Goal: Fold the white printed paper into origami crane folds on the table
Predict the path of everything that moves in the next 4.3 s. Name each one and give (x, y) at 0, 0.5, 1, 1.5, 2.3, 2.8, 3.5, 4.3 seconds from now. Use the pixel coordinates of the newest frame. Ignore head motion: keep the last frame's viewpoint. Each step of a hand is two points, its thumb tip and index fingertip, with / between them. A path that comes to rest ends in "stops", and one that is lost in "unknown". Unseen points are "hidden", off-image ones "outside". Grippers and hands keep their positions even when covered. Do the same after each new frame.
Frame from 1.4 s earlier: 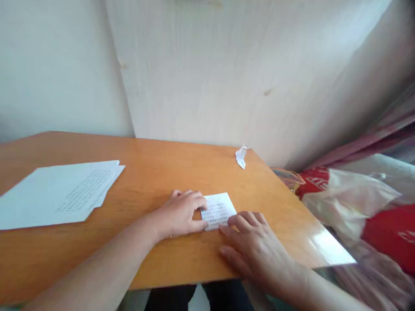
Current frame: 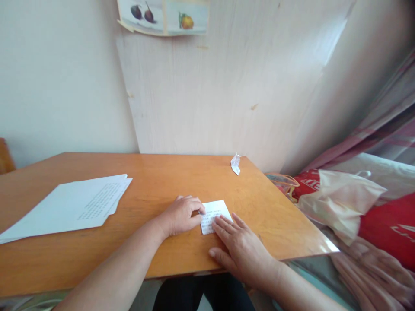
folded white printed paper: (216, 217) (225, 248) (234, 297) outside outside outside outside outside
left hand: (201, 216)/(205, 218) (213, 231)/(212, 237) (232, 260)/(228, 260) (237, 302)/(233, 301) outside (232, 310)/outside (235, 302)/(229, 292) outside
right hand: (212, 254)/(210, 226) (235, 273)/(225, 273) (250, 272)/(243, 277) outside outside outside outside outside

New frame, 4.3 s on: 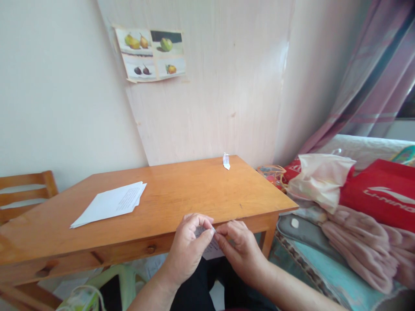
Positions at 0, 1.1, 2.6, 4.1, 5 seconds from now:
folded white printed paper: (212, 245) (215, 244) (216, 253) (214, 241) (211, 242)
left hand: (212, 229)/(212, 233) (211, 236)/(212, 239) (212, 236)/(211, 240) (204, 231)/(204, 233) (196, 222)/(201, 230)
right hand: (216, 238)/(216, 241) (219, 232)/(219, 235) (220, 232)/(221, 237) (228, 219)/(228, 226) (227, 219)/(229, 227)

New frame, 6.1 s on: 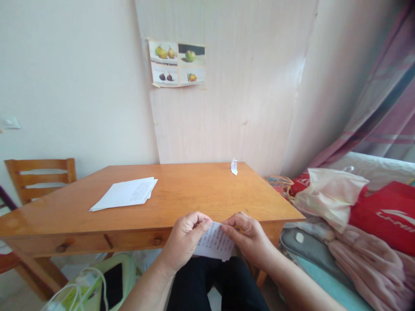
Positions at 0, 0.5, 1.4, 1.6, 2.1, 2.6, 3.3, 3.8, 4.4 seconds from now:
folded white printed paper: (215, 242) (210, 239) (212, 234) (213, 239) (212, 252) (206, 241) (212, 247) (214, 245) (227, 233)
left hand: (211, 221)/(211, 229) (205, 217)/(205, 225) (200, 214)/(202, 219) (205, 218)/(205, 214) (214, 221)/(214, 229) (205, 211)/(202, 219) (212, 218)/(211, 226) (210, 222)/(210, 229) (206, 223)/(205, 231)
right hand: (223, 227)/(225, 236) (228, 223)/(232, 233) (225, 222)/(223, 234) (222, 227)/(222, 237) (217, 229)/(219, 240) (223, 230)/(224, 240) (214, 226)/(215, 234) (219, 221)/(216, 225) (231, 207)/(233, 215)

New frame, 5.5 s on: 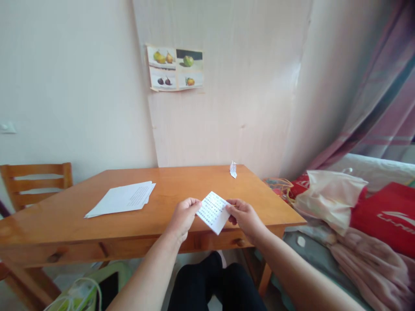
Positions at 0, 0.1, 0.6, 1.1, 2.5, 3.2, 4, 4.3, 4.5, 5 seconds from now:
folded white printed paper: (213, 213) (214, 210) (214, 200) stops
left hand: (203, 203)/(201, 206) (203, 203)/(202, 202) (204, 193)/(204, 194) (208, 191)/(210, 191) (205, 199)/(210, 191) (204, 199)/(210, 191) (203, 192)/(205, 191) (204, 191)/(206, 190) (205, 192)/(208, 190) (209, 191)/(211, 193)
right hand: (226, 205)/(225, 206) (226, 202)/(226, 199) (225, 196)/(224, 193) (224, 193)/(222, 194) (218, 196)/(217, 198) (229, 196)/(232, 201) (224, 195)/(220, 197) (223, 195)/(220, 197) (222, 195)/(220, 198) (216, 197)/(215, 194)

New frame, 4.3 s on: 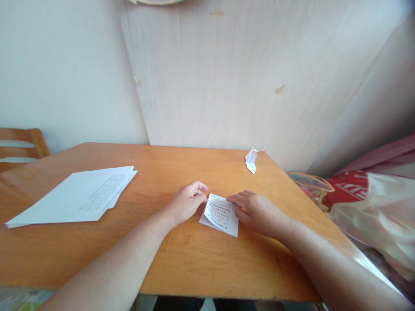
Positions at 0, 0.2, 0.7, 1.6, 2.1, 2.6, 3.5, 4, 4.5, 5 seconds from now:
folded white printed paper: (220, 215) (222, 215) (221, 219) (223, 206) (224, 205) (226, 209) (216, 211) (216, 210) (212, 217) (208, 217)
left hand: (204, 196)/(208, 192) (206, 199)/(211, 195) (212, 198)/(215, 200) (219, 215)/(222, 209) (208, 216)/(228, 209) (216, 221)/(225, 216) (214, 222)/(218, 195) (216, 222)/(218, 190) (206, 203)/(209, 186) (209, 197)/(212, 198)
right hand: (236, 206)/(229, 207) (233, 206)/(229, 208) (224, 217)/(222, 208) (239, 197)/(238, 191) (243, 202)/(236, 191) (240, 195)/(243, 194) (232, 219)/(233, 225) (229, 220)/(231, 229) (231, 217)/(232, 225) (231, 217)/(233, 224)

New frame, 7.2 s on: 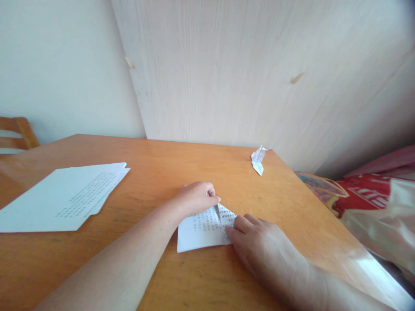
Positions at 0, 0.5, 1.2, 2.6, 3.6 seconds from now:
left hand: (218, 199)/(213, 202) (219, 203)/(213, 203) (220, 202)/(213, 201) (219, 202)/(213, 200) (207, 204)/(213, 203)

